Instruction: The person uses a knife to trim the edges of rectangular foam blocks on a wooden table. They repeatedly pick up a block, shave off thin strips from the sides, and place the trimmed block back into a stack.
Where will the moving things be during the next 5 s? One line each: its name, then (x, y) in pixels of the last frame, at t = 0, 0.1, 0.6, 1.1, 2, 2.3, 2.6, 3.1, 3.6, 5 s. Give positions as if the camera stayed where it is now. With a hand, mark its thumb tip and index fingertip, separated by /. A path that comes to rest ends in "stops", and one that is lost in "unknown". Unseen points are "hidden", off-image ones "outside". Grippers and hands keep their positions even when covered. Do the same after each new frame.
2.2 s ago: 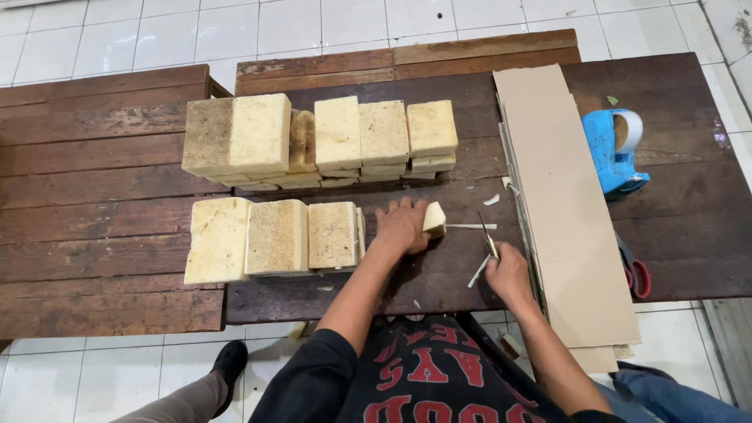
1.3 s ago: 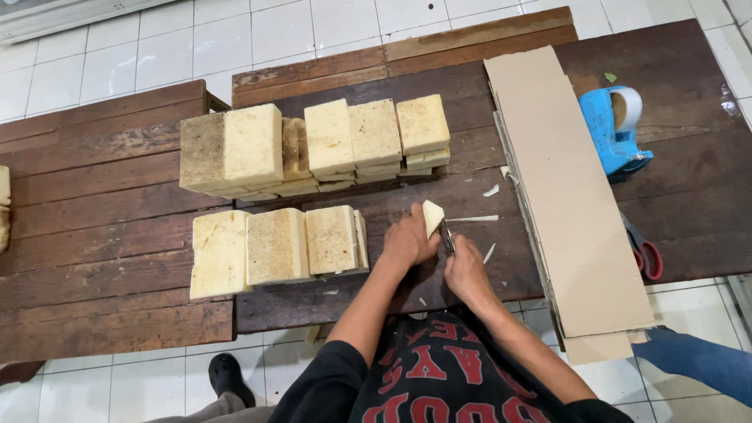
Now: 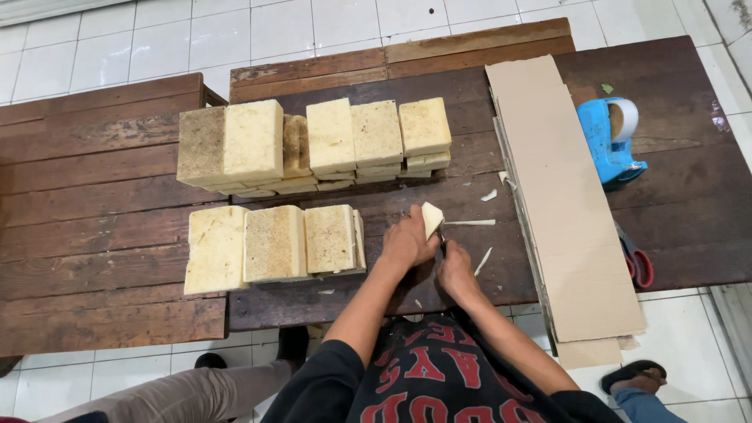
small knife: (442, 242) (444, 246) (499, 231) (468, 252) (510, 337) (511, 335) (553, 317) (489, 251) (486, 244) (477, 245)
yellow foam block with brown-stained face: (430, 219) (429, 218) (429, 218) (426, 207) (438, 221) (440, 219) (448, 221) stops
left hand: (437, 236)/(419, 222) (436, 236)/(416, 221) (438, 238)/(416, 218) (428, 232)/(411, 199) (451, 243)/(447, 208) (455, 239)/(439, 202) (460, 244)/(447, 205) (472, 245)/(460, 213) (472, 228)/(429, 199) (466, 227)/(431, 208)
right hand: (445, 262)/(445, 251) (446, 268)/(445, 254) (500, 253)/(503, 240) (479, 273)/(479, 266) (520, 349)/(523, 355) (524, 351)/(525, 348) (545, 328)/(550, 316) (491, 266)/(486, 239) (489, 268)/(485, 249) (484, 269)/(478, 248)

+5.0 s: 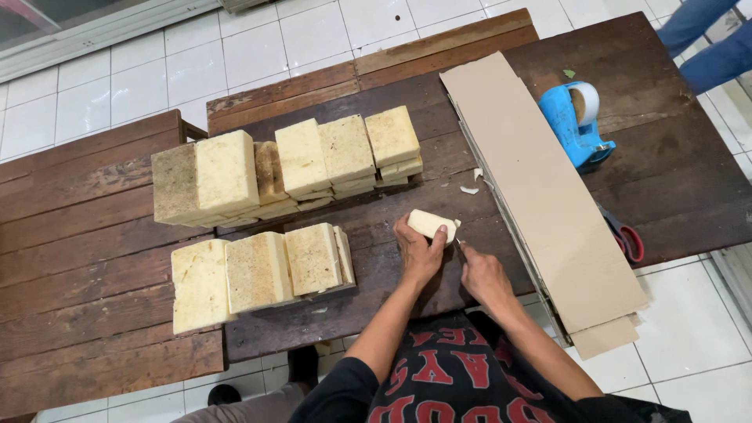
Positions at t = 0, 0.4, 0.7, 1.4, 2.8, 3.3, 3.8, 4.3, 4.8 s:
small knife: (459, 244) (459, 246) (461, 252) (485, 237) (460, 276) (473, 282) (453, 229) (441, 232) (443, 233)
yellow foam block with brown-stained face: (431, 227) (430, 227) (430, 227) (418, 228) (414, 228) (414, 229) (420, 236) stops
left hand: (444, 228)/(408, 214) (444, 229)/(408, 215) (442, 230)/(408, 214) (416, 233)/(412, 201) (406, 233)/(417, 207) (405, 232)/(409, 212) (418, 255)/(408, 231) (408, 258)/(405, 235) (408, 258)/(408, 234)
right hand: (469, 267)/(461, 247) (469, 266)/(462, 249) (467, 273)/(462, 255) (491, 257)/(494, 251) (474, 296)/(473, 287) (480, 295)/(476, 288) (467, 245)/(458, 232) (465, 259)/(450, 240) (464, 257)/(448, 241)

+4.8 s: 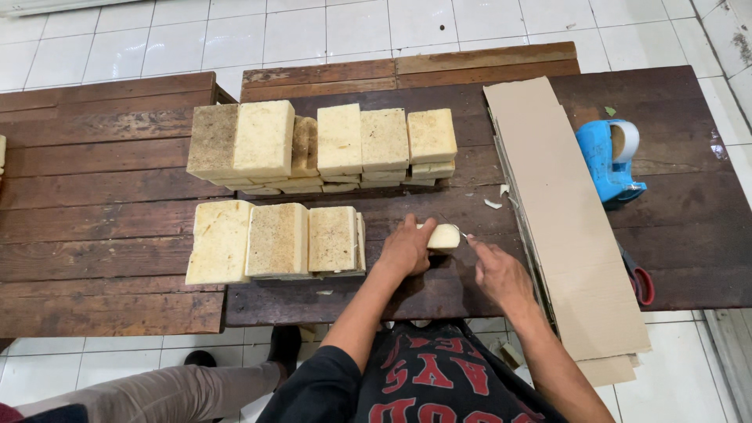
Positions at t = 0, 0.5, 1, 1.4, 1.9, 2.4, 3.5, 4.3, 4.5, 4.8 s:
small knife: (465, 236) (466, 238) (458, 257) (456, 256) (458, 255) (459, 257) (456, 244) stops
yellow foam block with brown-stained face: (442, 237) (441, 238) (435, 254) (435, 255) (436, 256) (437, 256) (436, 255) (433, 241) stops
left hand: (427, 255)/(432, 231) (427, 254)/(431, 231) (420, 275)/(430, 247) (419, 276)/(431, 254) (421, 276)/(434, 252) (421, 275)/(434, 253) (421, 275)/(433, 253) (440, 260)/(412, 235) stops
right hand: (482, 263)/(469, 245) (484, 266)/(468, 249) (481, 283)/(469, 271) (478, 283)/(468, 272) (480, 284)/(469, 271) (478, 281)/(470, 270) (473, 265)/(461, 250) (460, 272)/(453, 247) stops

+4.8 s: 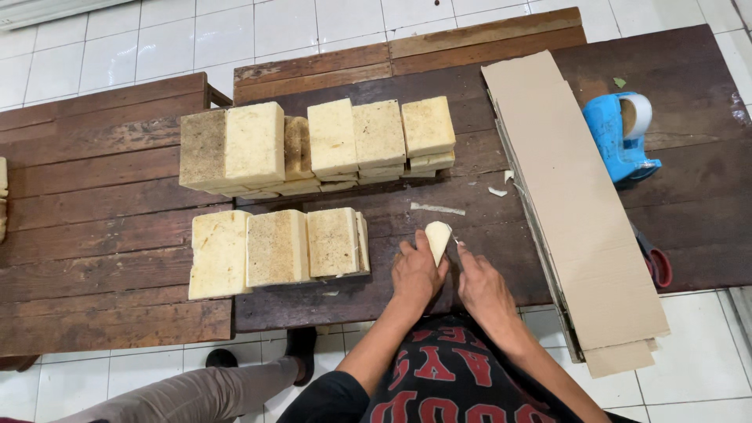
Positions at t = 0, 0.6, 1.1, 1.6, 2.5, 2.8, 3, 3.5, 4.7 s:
small knife: (456, 241) (457, 241) (458, 244) (456, 246) (451, 245) (451, 244) (452, 249) (451, 249) (470, 213)
yellow foam block with brown-stained face: (437, 240) (440, 241) (439, 243) (441, 242) (440, 243) (439, 244) (435, 245) (440, 245) (373, 274)
left hand: (445, 258)/(416, 232) (445, 258)/(417, 233) (446, 258)/(417, 233) (445, 258)/(416, 233) (444, 258)/(416, 233) (445, 258)/(416, 233) (444, 258)/(416, 233) (444, 259)/(416, 234) (414, 263)/(380, 241)
right hand: (465, 273)/(457, 248) (463, 276)/(456, 249) (463, 274)/(459, 249) (462, 272)/(454, 247) (459, 269)/(451, 248) (458, 268)/(451, 246) (459, 273)/(453, 254) (457, 275)/(451, 254) (482, 227)/(485, 230)

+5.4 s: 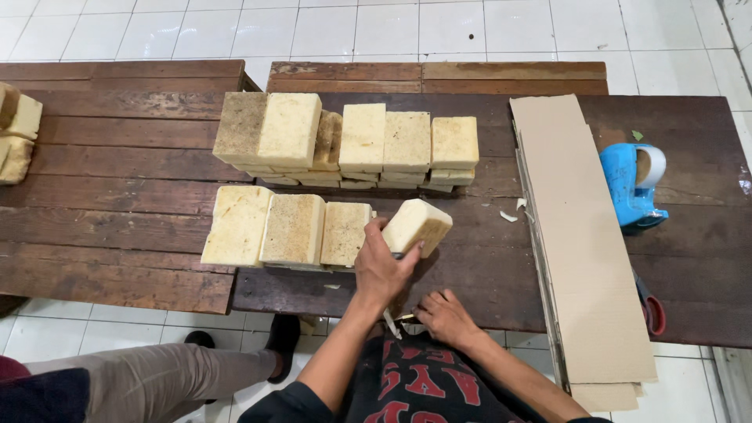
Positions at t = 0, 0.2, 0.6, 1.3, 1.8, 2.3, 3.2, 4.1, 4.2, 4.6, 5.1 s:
small knife: (405, 317) (445, 321) (480, 251) (387, 238) (320, 137) (345, 148) (440, 166) (378, 222) (387, 213) (301, 133) (372, 113)
yellow foam block with brown-stained face: (417, 228) (414, 244) (362, 293) (293, 248) (269, 219) (269, 219) (379, 212) (347, 238) stops
pale yellow foam block: (289, 130) (289, 130) (289, 130) (289, 130) (289, 130) (289, 130) (289, 130) (289, 130) (289, 130) (291, 128) (338, 111)
long thin foam strip: (391, 324) (403, 315) stops
left hand: (419, 245)/(385, 223) (421, 244)/(397, 216) (408, 242)/(396, 213) (283, 177)/(261, 163) (282, 186)/(267, 183) (282, 191)/(269, 189) (365, 278)/(321, 225) (305, 279)/(293, 224) (304, 279)/(291, 224) (304, 280)/(292, 223) (317, 241)/(292, 212)
right hand: (421, 317)/(415, 308) (464, 320)/(458, 314) (460, 258)/(460, 237) (367, 231)/(374, 235) (303, 157)/(324, 157) (320, 175)/(358, 163) (418, 178)/(423, 173) (353, 223)/(378, 224) (362, 211)/(386, 213) (282, 147)/(310, 144) (352, 126)/(366, 135)

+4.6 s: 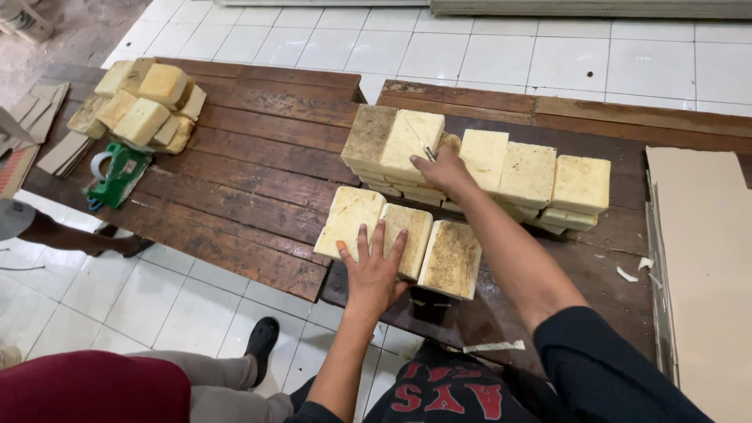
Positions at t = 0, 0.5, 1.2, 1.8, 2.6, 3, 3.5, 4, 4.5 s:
small knife: (427, 149) (511, 141) (604, 311) (575, 360) (623, 303) (620, 302) (619, 306) (614, 306) (603, 308)
pale yellow foam block: (411, 143) (468, 133) (566, 261) (570, 260) (603, 283) stops
left hand: (404, 288)/(405, 231) (432, 254)/(414, 222) (549, 284)/(543, 238) (557, 286)/(544, 245) (597, 308)/(576, 280) (601, 307)/(579, 279) (603, 308)/(583, 280) (599, 306)/(582, 280) (597, 305)/(581, 280)
right hand: (408, 160)/(430, 160) (488, 151)/(497, 161) (613, 329)/(609, 322) (575, 374)/(578, 371) (617, 343)/(624, 310) (608, 347)/(619, 317) (611, 345)/(619, 315) (608, 343)/(612, 315) (599, 341)/(603, 314)

